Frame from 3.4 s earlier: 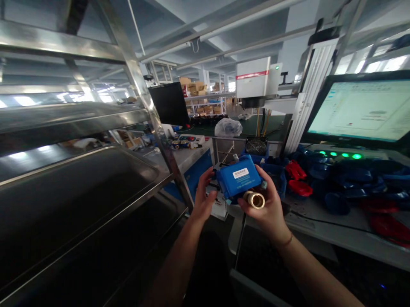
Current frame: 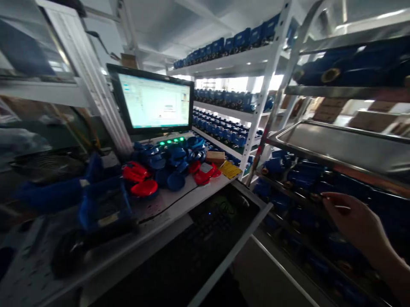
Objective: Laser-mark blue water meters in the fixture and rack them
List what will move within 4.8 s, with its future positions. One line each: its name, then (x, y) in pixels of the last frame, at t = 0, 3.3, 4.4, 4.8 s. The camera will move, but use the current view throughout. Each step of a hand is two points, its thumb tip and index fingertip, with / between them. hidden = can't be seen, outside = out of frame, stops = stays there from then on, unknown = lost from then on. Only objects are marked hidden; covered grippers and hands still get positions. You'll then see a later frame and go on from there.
blue water meter with brass fittings: hidden outside (35, 193) (43, 192)
right hand: (323, 202)/(321, 199) outside (37, 198)/(42, 194) (45, 194)/(49, 192)

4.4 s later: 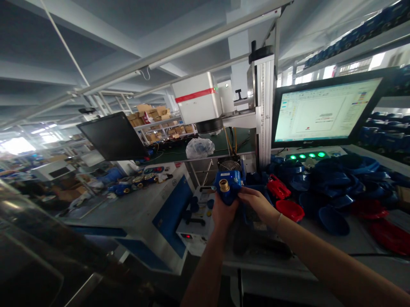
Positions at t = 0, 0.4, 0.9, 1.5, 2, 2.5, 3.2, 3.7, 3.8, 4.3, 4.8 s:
left hand: (237, 199)/(220, 190) (238, 200)/(220, 189) (239, 201)/(220, 193) (238, 205)/(221, 196) (237, 206)/(222, 196) (237, 205)/(222, 194) (238, 209)/(222, 194) (221, 238)/(210, 223) (212, 266)/(204, 251) outside/(196, 290) outside
right hand: (236, 194)/(235, 190) (237, 192)/(236, 189) (241, 195)/(240, 191) outside (265, 303)/(257, 294) (240, 198)/(246, 192) (253, 217)/(259, 203) unknown

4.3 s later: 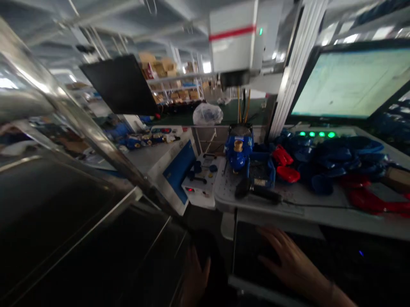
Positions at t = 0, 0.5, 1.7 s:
left hand: (212, 231)/(200, 217) (208, 247)/(196, 236) (208, 247)/(196, 236)
right hand: (264, 251)/(258, 229) (264, 261)/(259, 230) (263, 198)/(262, 190)

